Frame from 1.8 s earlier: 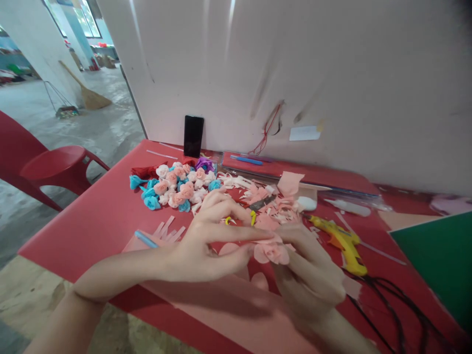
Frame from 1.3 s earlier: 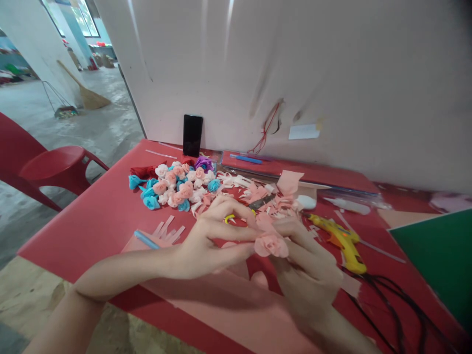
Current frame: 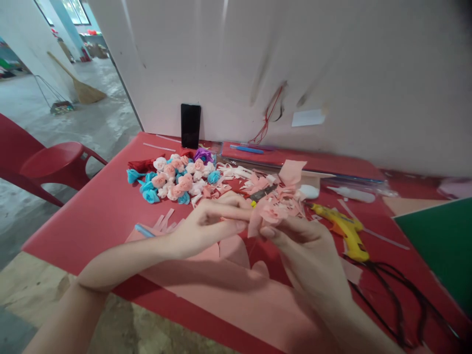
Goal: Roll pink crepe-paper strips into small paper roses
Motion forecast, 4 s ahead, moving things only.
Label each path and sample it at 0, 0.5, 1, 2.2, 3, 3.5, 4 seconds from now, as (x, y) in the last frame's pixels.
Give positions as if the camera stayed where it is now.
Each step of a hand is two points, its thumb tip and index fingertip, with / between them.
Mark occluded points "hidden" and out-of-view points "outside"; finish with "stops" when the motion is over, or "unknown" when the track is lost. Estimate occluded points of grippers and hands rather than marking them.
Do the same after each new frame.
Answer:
pink crepe-paper rose: (270, 213) (266, 217) (262, 220) (254, 228) (263, 220) (258, 226) (259, 235)
left hand: (252, 220)/(271, 238) (264, 231)/(269, 239) (263, 235)/(264, 234) (256, 238)/(243, 236) (255, 226)/(248, 227) (262, 244)/(236, 230) (262, 240)/(239, 247)
right hand: (255, 225)/(252, 236) (254, 233)/(254, 247) (245, 234)/(254, 249) (256, 234)/(247, 237) (255, 233)/(260, 255) (249, 239)/(250, 253) (258, 239)/(252, 249)

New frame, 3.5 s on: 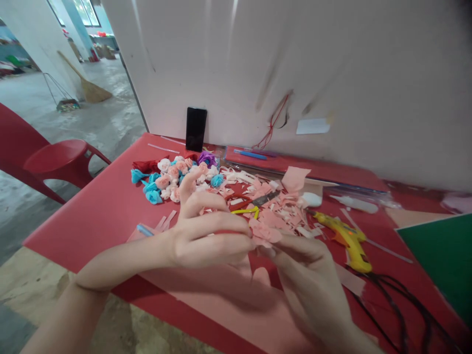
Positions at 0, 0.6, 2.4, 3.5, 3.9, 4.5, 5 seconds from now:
pink crepe-paper rose: (265, 232) (266, 241) (291, 265) (278, 272) (279, 276) (279, 270) (285, 265)
left hand: (270, 250)/(243, 235) (268, 246)/(246, 252) (272, 252)/(274, 243) (278, 288)/(264, 265) (278, 293)/(262, 270) (279, 285)/(261, 260) (274, 243)/(274, 255)
right hand: (254, 245)/(256, 259) (263, 245)/(258, 255) (277, 249)/(273, 247) (283, 264)/(270, 255) (281, 265)/(263, 262) (279, 258)/(265, 251) (281, 253)/(277, 248)

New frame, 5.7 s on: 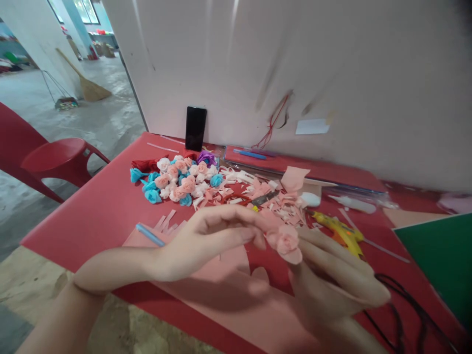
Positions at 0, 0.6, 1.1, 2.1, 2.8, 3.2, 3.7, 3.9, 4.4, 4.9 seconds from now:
pink crepe-paper rose: (287, 243) (270, 238) (256, 249) (247, 263) (241, 265) (276, 275) (275, 303) (262, 298) (244, 287) (256, 254)
left hand: (257, 232)/(274, 234) (269, 252)/(263, 238) (250, 253)/(255, 251) (239, 272)/(249, 268) (246, 275)/(250, 272) (277, 279)/(273, 254) (278, 301)/(265, 292) (250, 264)/(264, 293) (260, 289)/(254, 297) (248, 256)/(283, 245)
right hand: (279, 240)/(276, 243) (263, 242)/(261, 245) (269, 248)/(258, 260) (248, 272)/(253, 270) (244, 283)/(248, 272) (262, 252)/(264, 264) (272, 280)/(261, 287) (263, 285)/(259, 293) (250, 275)/(252, 291) (251, 254)/(270, 263)

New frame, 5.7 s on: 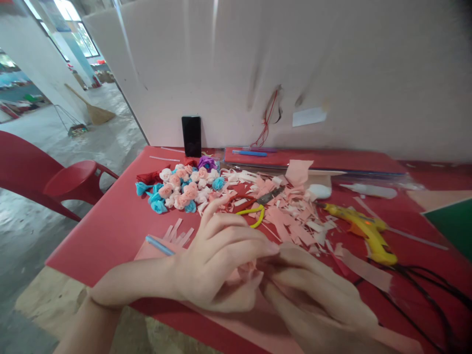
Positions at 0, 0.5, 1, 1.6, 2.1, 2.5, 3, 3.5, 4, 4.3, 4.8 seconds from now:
pink crepe-paper rose: (248, 270) (256, 267) (259, 276) (254, 289) (259, 255) (264, 238) (263, 272) (261, 310) (272, 297) (271, 223) (275, 214)
left hand: (252, 268)/(274, 252) (253, 242)/(265, 263) (259, 259)/(258, 271) (265, 284)/(257, 290) (253, 231)/(260, 244) (266, 245)/(260, 233) (268, 261)/(258, 265) (265, 285)/(256, 298) (279, 282)/(261, 268) (266, 238)/(275, 242) (283, 280)/(279, 276)
right hand: (263, 268)/(261, 291) (256, 254)/(266, 270) (263, 264)/(257, 269) (257, 274)/(253, 280) (255, 250)/(257, 253) (263, 235)/(267, 240) (258, 265)/(254, 268) (261, 314)/(246, 287) (275, 298)/(265, 287) (270, 231)/(273, 233) (279, 227)/(285, 229)

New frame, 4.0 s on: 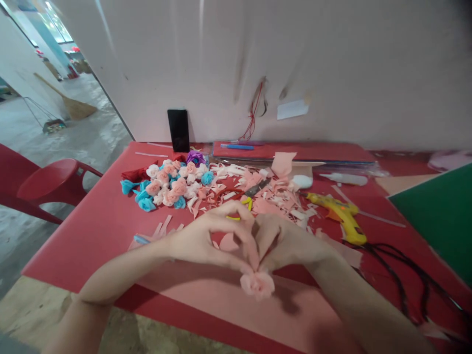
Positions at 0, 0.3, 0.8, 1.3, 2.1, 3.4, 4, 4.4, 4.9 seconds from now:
pink crepe-paper rose: (257, 285) (256, 214) (259, 206) (258, 205) (256, 205) (254, 205) (258, 203) (271, 224) (276, 217)
pink crepe-paper petal: hidden hidden hidden hidden hidden hidden (268, 257) (246, 203) (250, 211)
left hand: (263, 270)/(247, 258) (253, 229)/(262, 232) (269, 267)/(266, 263) (271, 265)/(268, 262) (271, 266)/(269, 267) (271, 269)/(264, 268) (268, 245)/(264, 249) (239, 194)/(237, 201) (241, 206)/(245, 204)
right hand: (260, 286)/(251, 276) (256, 221)/(258, 223) (263, 217)/(268, 219) (263, 215)/(270, 218) (261, 213)/(266, 215) (260, 213)/(264, 215) (263, 212)/(266, 214) (266, 214)/(269, 218) (260, 216)/(259, 226)

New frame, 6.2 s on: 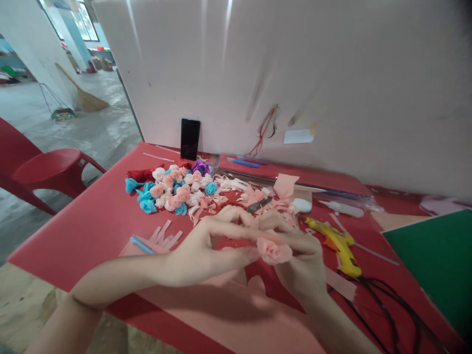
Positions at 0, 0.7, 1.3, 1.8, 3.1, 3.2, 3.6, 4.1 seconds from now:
pink crepe-paper rose: (274, 250) (268, 246) (265, 231) (264, 228) (252, 233) (251, 233) (248, 246) (238, 254)
pink crepe-paper petal: (268, 236) (270, 233) (263, 218) hidden hidden hidden hidden hidden
left hand: (259, 249)/(289, 255) (271, 252)/(286, 264) (269, 248)/(276, 234) (261, 237)/(250, 229) (254, 240)/(229, 228) (255, 239)/(230, 227) (256, 252)/(260, 215) (262, 258)/(280, 241)
right hand: (256, 236)/(246, 241) (261, 240)/(265, 218) (255, 236)/(257, 231) (258, 238)/(256, 246) (244, 249)/(251, 250) (248, 242)/(249, 252) (264, 254)/(263, 266) (263, 262)/(257, 271)

